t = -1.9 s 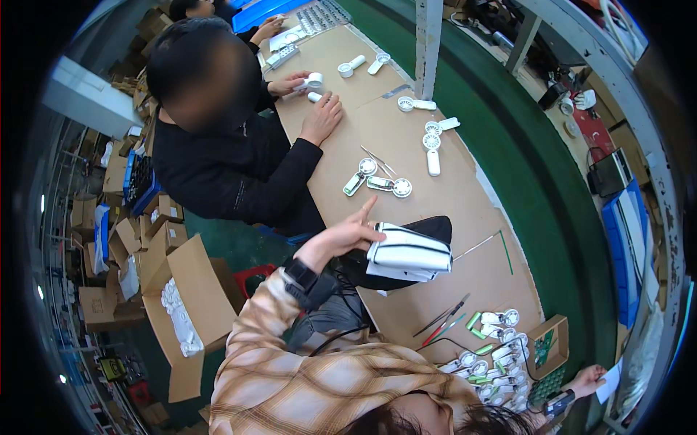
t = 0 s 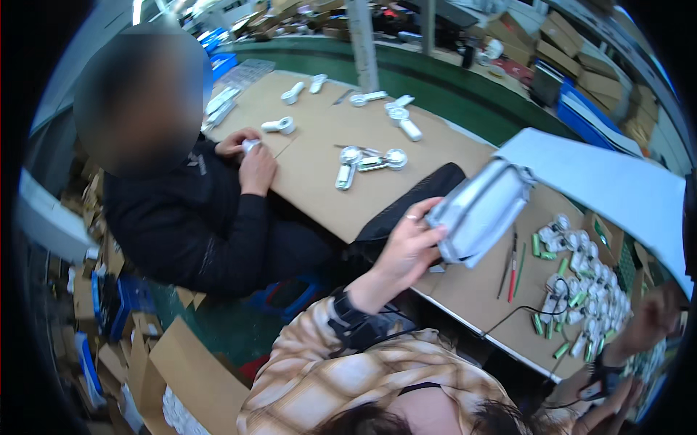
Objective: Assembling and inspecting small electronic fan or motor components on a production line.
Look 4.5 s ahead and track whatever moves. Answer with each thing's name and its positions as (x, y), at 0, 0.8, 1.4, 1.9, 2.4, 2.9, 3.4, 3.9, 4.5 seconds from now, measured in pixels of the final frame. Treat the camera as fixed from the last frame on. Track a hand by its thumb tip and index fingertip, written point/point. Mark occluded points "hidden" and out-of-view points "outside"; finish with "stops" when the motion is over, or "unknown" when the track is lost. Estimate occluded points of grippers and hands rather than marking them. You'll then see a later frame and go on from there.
folded white sheet bundle with black stripes: (481, 212) (464, 160) (558, 248) (568, 260) (577, 186) (568, 201) (571, 209) (574, 210) (585, 213)
long white adhesive pad sheet: (610, 196) (509, 279) (496, 253) stops
open cardboard box of circuit boards: (602, 234) (602, 234) (602, 234) (602, 234) (602, 234) (612, 220) (601, 225) (608, 228) (611, 220)
left hand: (444, 227)/(441, 199) (407, 167)/(407, 144) (509, 236)/(524, 202) (540, 240)/(545, 210) (546, 180)/(541, 178) (548, 195)/(542, 194) (560, 211)/(551, 204) (566, 213)/(555, 195) (552, 178)/(549, 158)
right hand: (675, 310)/(673, 315) (509, 383)/(519, 353) (552, 360)/(558, 331) (555, 279)/(561, 252) (598, 216)/(597, 208) (597, 222)/(597, 226) (578, 225)/(581, 231) (583, 228)/(591, 240) (605, 221)/(621, 221)

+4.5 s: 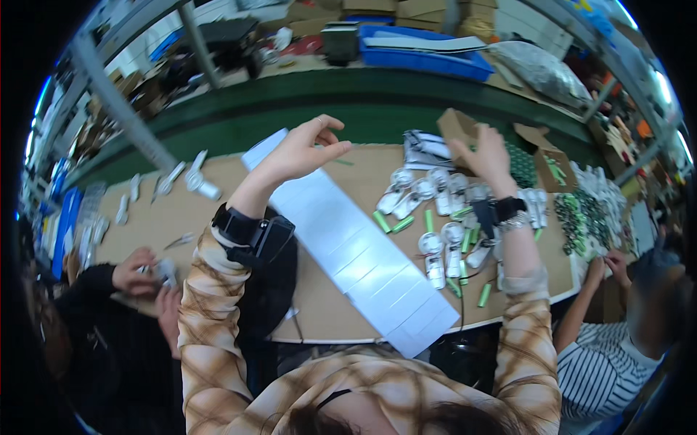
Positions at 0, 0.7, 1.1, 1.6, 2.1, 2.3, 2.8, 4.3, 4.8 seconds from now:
long white adhesive pad sheet: (346, 248) (334, 240) (298, 203) (311, 247) (250, 142) (280, 129) (292, 159) (313, 193) (316, 200)
white mini fan with wired green battery: hidden hidden hidden hidden hidden hidden (388, 193) (389, 172) (335, 307)
left hand: (345, 153)/(337, 131) (306, 266)/(292, 253) (288, 243)/(307, 231) (286, 270)/(292, 240) (223, 206)/(197, 157) (229, 113)/(236, 103) (225, 132)/(237, 129) (291, 213)/(276, 180) (326, 317)/(318, 294)
right hand: (454, 141)/(475, 127) (347, 223)/(336, 189) (343, 228)/(332, 178) (350, 227)/(330, 171) (325, 55)/outside (342, 45)/outside (320, 232)/(329, 182) (411, 174)/(401, 148) (351, 308)/(341, 287)

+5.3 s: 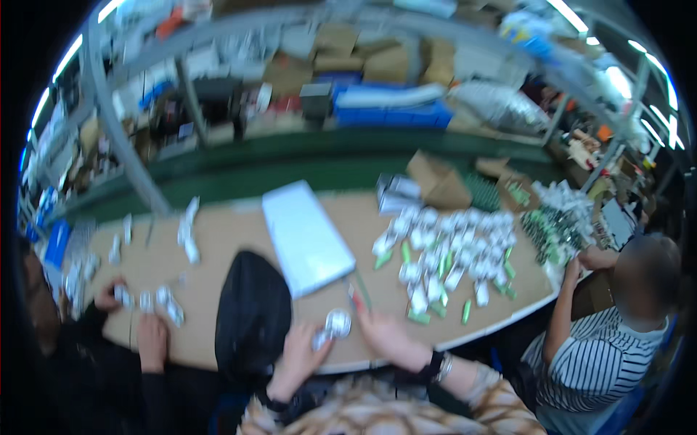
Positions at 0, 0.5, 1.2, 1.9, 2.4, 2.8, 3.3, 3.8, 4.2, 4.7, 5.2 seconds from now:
white mini fan with wired green battery: (333, 327) (334, 324) (336, 328) (332, 321) (340, 319) (343, 324) (346, 321) (348, 324) stops
red-handled flat metal tool: (354, 295) (354, 295) (354, 295) (354, 295) (354, 295) (354, 295) (374, 291) (420, 298) (402, 296) (377, 314) (376, 323)
left hand: (330, 340)/(323, 328) (335, 337)/(326, 325) (332, 337)/(326, 326) (329, 334)/(323, 319) (331, 337)/(329, 324) (340, 336)/(335, 320) (345, 331)/(343, 318) (340, 335)/(341, 325) stops
right hand: (370, 325)/(362, 309) (435, 270)/(423, 252) outside (358, 332)/(348, 314) (357, 327)/(343, 320) (362, 308)/(356, 297) (397, 304)/(389, 306) (417, 311)/(418, 303) (418, 300)/(412, 298) (380, 329)/(382, 316) (379, 340)/(375, 329)

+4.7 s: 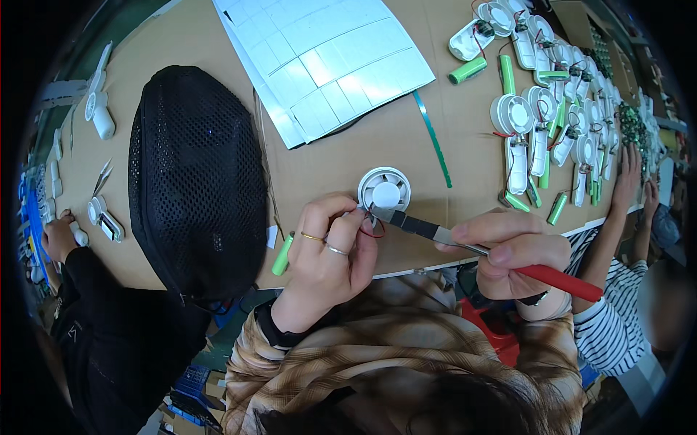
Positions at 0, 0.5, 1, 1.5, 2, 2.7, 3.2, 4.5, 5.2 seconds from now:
white mini fan with wired green battery: (380, 197) (379, 197) (379, 199) (380, 199) (380, 201) (378, 201) (375, 196) (374, 198) (363, 216)
red-handled flat metal tool: (479, 250) (467, 262) (472, 274) (429, 301) (419, 301) (461, 275) (435, 260) (440, 254) (447, 252)
left hand: (358, 226)/(361, 213) (359, 227)/(363, 215) (358, 229)/(361, 216) (360, 231)/(362, 216) (359, 230)/(363, 218) (359, 226)/(358, 221) (344, 248)/(357, 231) (347, 198)/(344, 203) (338, 215)/(349, 204)
right hand: (469, 269)/(488, 254) (456, 284)/(460, 275) (470, 300)/(469, 292) (419, 313)/(424, 321) (416, 314)/(416, 320) (437, 281)/(442, 275) (401, 260)/(399, 243) (413, 255)/(411, 242) (417, 256)/(420, 247)

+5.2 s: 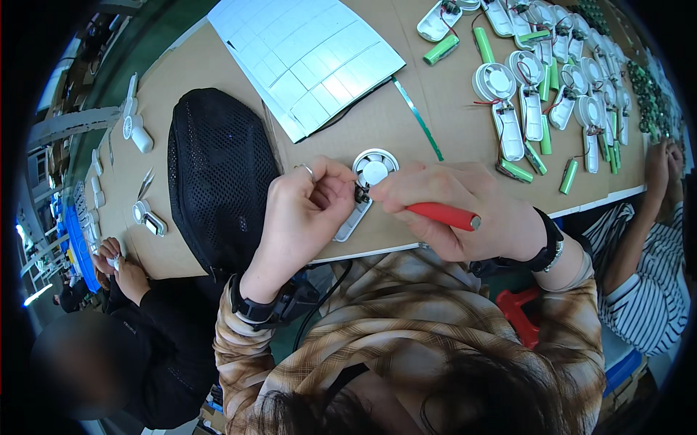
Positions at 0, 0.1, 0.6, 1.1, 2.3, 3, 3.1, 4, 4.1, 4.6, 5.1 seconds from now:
white mini fan with wired green battery: (364, 192) (362, 192) (363, 193) (369, 184) (386, 171) (389, 173) (388, 171) (383, 176) stops
red-handled flat metal tool: (423, 210) (422, 206) (421, 198) (430, 206) (447, 197) (446, 209) (445, 206) (464, 248) (461, 254) (440, 262) (428, 268)
left hand: (342, 193)/(350, 182) (344, 191)/(352, 181) (348, 203)/(354, 194) (358, 194)/(359, 185) (384, 209)/(371, 188) (381, 217)/(375, 188) (379, 214)/(373, 186) (375, 205)/(370, 183) stops
right hand: (397, 216)/(387, 202) (397, 213)/(385, 201) (400, 212)/(384, 198) (402, 213)/(390, 201) (450, 199)/(449, 191) (453, 206)/(447, 208) (452, 205)/(446, 206) (460, 258)/(459, 262) (456, 265)/(459, 266) (434, 270)/(436, 269) (422, 272)/(422, 269)

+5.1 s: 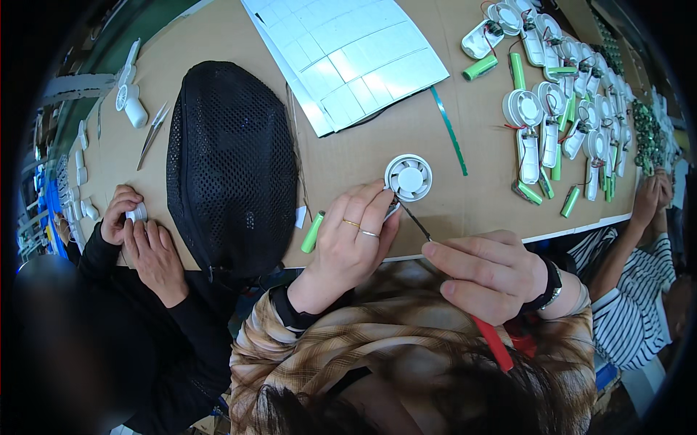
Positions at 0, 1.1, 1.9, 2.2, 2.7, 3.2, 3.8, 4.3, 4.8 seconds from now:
red-handled flat metal tool: (455, 283) (458, 275) (461, 274) (471, 284) (453, 290) (464, 270) (466, 263) (473, 274) (487, 224)
right hand: (447, 286)/(453, 284) (447, 278)/(450, 273) (453, 283)/(456, 281) (464, 288)/(468, 289) (452, 291)/(455, 291) (455, 272)/(456, 270) (465, 265)/(464, 271) (467, 275)/(470, 284) (501, 236)/(508, 242)

